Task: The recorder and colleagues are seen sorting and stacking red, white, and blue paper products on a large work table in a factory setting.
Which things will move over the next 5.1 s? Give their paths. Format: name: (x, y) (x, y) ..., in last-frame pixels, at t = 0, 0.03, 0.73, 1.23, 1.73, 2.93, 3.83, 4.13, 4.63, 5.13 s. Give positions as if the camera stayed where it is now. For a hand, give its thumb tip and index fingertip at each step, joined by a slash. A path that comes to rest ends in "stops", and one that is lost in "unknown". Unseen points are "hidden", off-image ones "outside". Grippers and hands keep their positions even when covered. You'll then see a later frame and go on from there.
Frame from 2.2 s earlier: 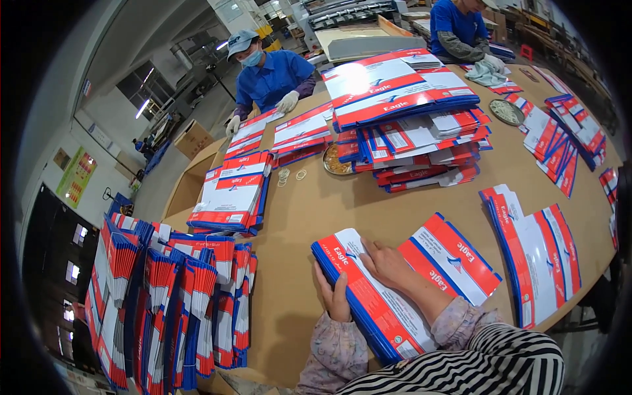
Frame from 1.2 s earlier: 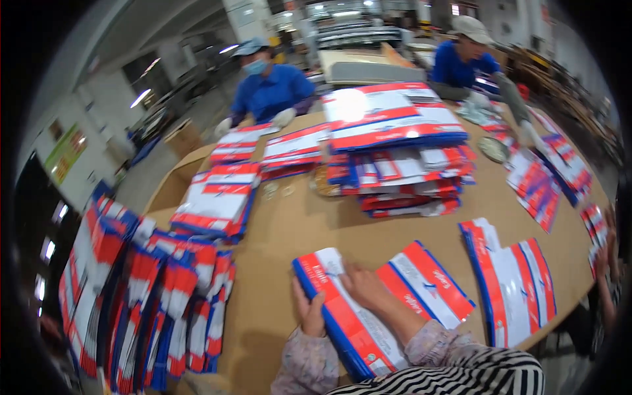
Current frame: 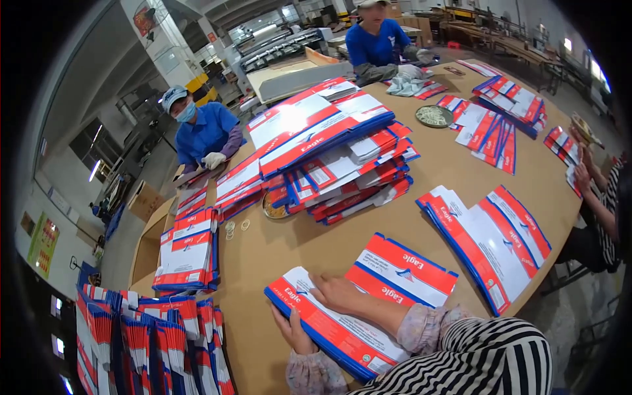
left hand: (293, 309)/(277, 299) (294, 309)/(278, 298) (292, 307)/(277, 300) (291, 305)/(278, 296) (294, 305)/(280, 297) (301, 298)/(282, 294) (291, 305)/(284, 290) (290, 305)/(284, 292) (298, 305)/(283, 295) (299, 305)/(283, 295)
right hand: (313, 291)/(315, 273) (314, 290)/(315, 273) (315, 290)/(314, 273) (316, 289)/(316, 271) (320, 288)/(321, 272) (323, 278)/(321, 265) (317, 285)/(320, 268) stops

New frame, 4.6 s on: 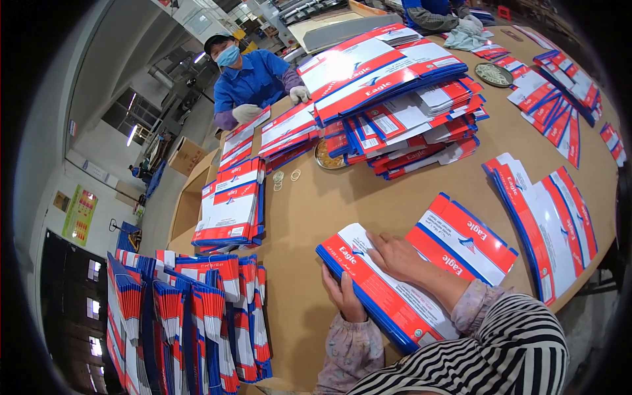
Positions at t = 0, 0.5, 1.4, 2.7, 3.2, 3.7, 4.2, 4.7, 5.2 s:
stack of red, white and blue flat cartons: (425, 274) (425, 274) (425, 274) (425, 274) (425, 274) (425, 274) (421, 276) (409, 287) (421, 275)
right hand: (370, 252)/(372, 234) (371, 252)/(372, 232) (370, 252)/(372, 232) (371, 253)/(372, 232) (373, 250)/(372, 225) (278, 291)/(219, 203) (444, 253)/(445, 229) (464, 234)/(471, 210) (452, 213)/(457, 189)

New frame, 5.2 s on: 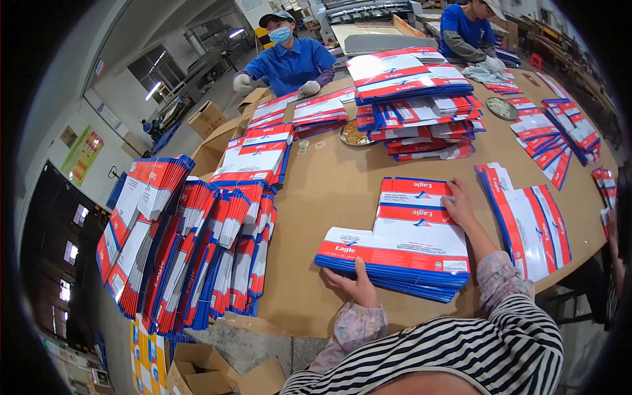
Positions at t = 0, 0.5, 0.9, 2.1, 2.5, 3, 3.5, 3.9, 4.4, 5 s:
stack of red, white and blue flat cartons: (413, 235) (414, 232) (418, 229) (408, 241) (406, 242) (410, 247) (410, 243) (406, 237) (406, 231) (398, 223)
left hand: (359, 260)/(322, 264) (350, 266)/(325, 261) (321, 248)/(302, 239) (325, 257)/(320, 251) (323, 259)/(319, 246) (327, 255)/(321, 245) (327, 256)/(318, 246) (327, 258)/(317, 249) (324, 263)/(316, 254) (331, 259)/(319, 250)
right hand: (444, 201)/(450, 184) (393, 289)/(387, 247) (394, 287)/(385, 245) (467, 221)/(466, 213) (451, 263)/(459, 231) (444, 281)/(461, 246) (446, 284)/(461, 247) (441, 293)/(455, 250) (448, 276)/(453, 244) (434, 250)/(443, 225)

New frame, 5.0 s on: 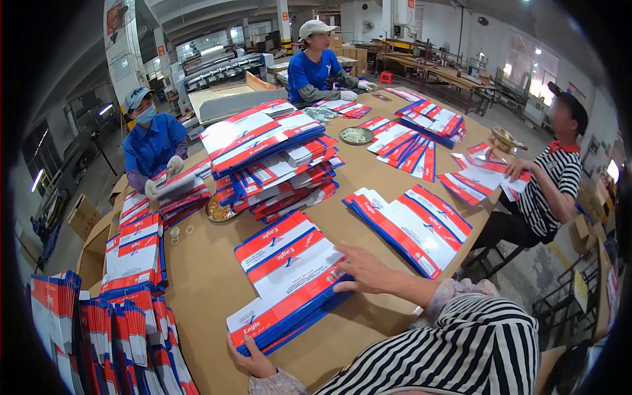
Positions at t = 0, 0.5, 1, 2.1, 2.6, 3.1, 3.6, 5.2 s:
left hand: (244, 339)/(229, 334) (245, 327)/(220, 318) (269, 306)/(256, 298) (263, 305)/(255, 302) (263, 304)/(255, 302) (263, 304)/(256, 302) (256, 303)/(251, 301) (258, 300)/(254, 293)
right hand: (336, 291)/(334, 265) (298, 307)/(290, 284) stops

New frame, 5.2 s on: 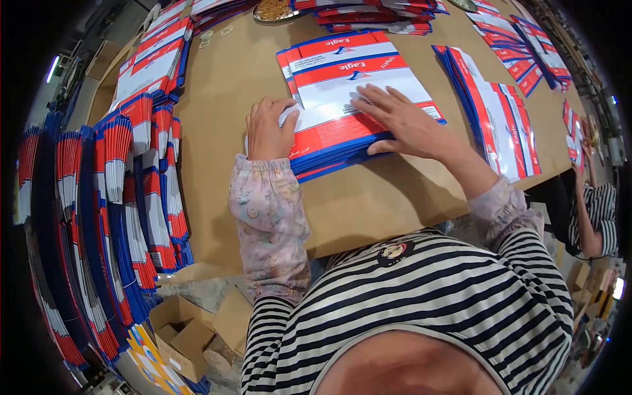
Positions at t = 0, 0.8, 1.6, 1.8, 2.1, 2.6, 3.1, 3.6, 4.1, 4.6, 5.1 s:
flat Eagle carton: (354, 101) (522, 57) (497, 118) (497, 118) (497, 118) hidden hidden hidden hidden hidden hidden
flat Eagle carton: hidden (355, 101) (358, 103) (376, 98) (516, 51) (493, 121) (493, 121) hidden hidden hidden hidden
flat Eagle carton: hidden hidden hidden hidden (350, 101) (350, 101) (372, 98) (502, 124) (519, 130) (519, 130) hidden
flat Eagle carton: hidden hidden hidden hidden hidden hidden hidden (355, 100) (358, 105) (370, 95) (505, 127)
left hand: (294, 114)/(290, 104) (294, 124)/(286, 114) (301, 122)/(292, 110) (299, 121)/(292, 112) (294, 124)/(284, 114) (296, 117)/(286, 109) (288, 115)/(287, 110) (298, 125)/(289, 112) (297, 129)/(290, 121) (295, 118)/(291, 112) (303, 124)/(291, 113)
right hand: (373, 147)/(359, 102) (522, 117)/(522, 89) (367, 147)/(352, 109) (402, 130)/(380, 101) (522, 112)/(521, 86) (394, 138)/(393, 93) (391, 132)/(359, 109) (471, 126)/(486, 116) (366, 166)/(354, 119) (393, 137)/(366, 114) (482, 122)/(490, 110)

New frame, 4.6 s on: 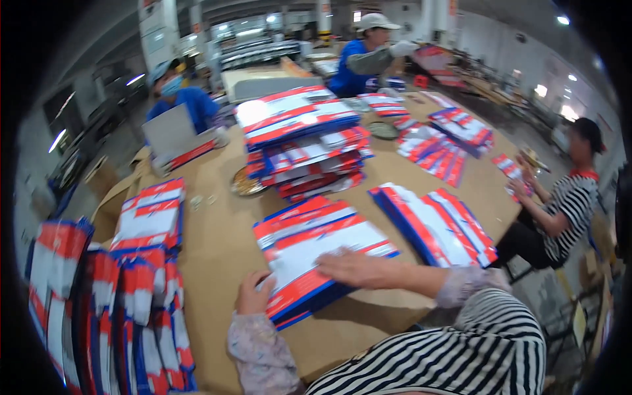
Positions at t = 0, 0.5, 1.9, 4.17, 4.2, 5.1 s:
flat Eagle carton: (324, 252) (441, 225) hidden hidden hidden hidden
flat Eagle carton: hidden (312, 253) (426, 223) hidden hidden hidden
flat Eagle carton: hidden hidden hidden (315, 257) (314, 256) (335, 195)
left hand: (272, 280)/(269, 276) (279, 284)/(268, 277) (285, 289)/(271, 279) (289, 323)/(267, 283) (294, 317)/(272, 278) (272, 283)/(263, 277)
right hand: (347, 279)/(322, 268) (420, 234)/(423, 220) (403, 238)/(409, 219) (322, 312)/(301, 276) (325, 307)/(304, 272) (399, 215)/(387, 188)

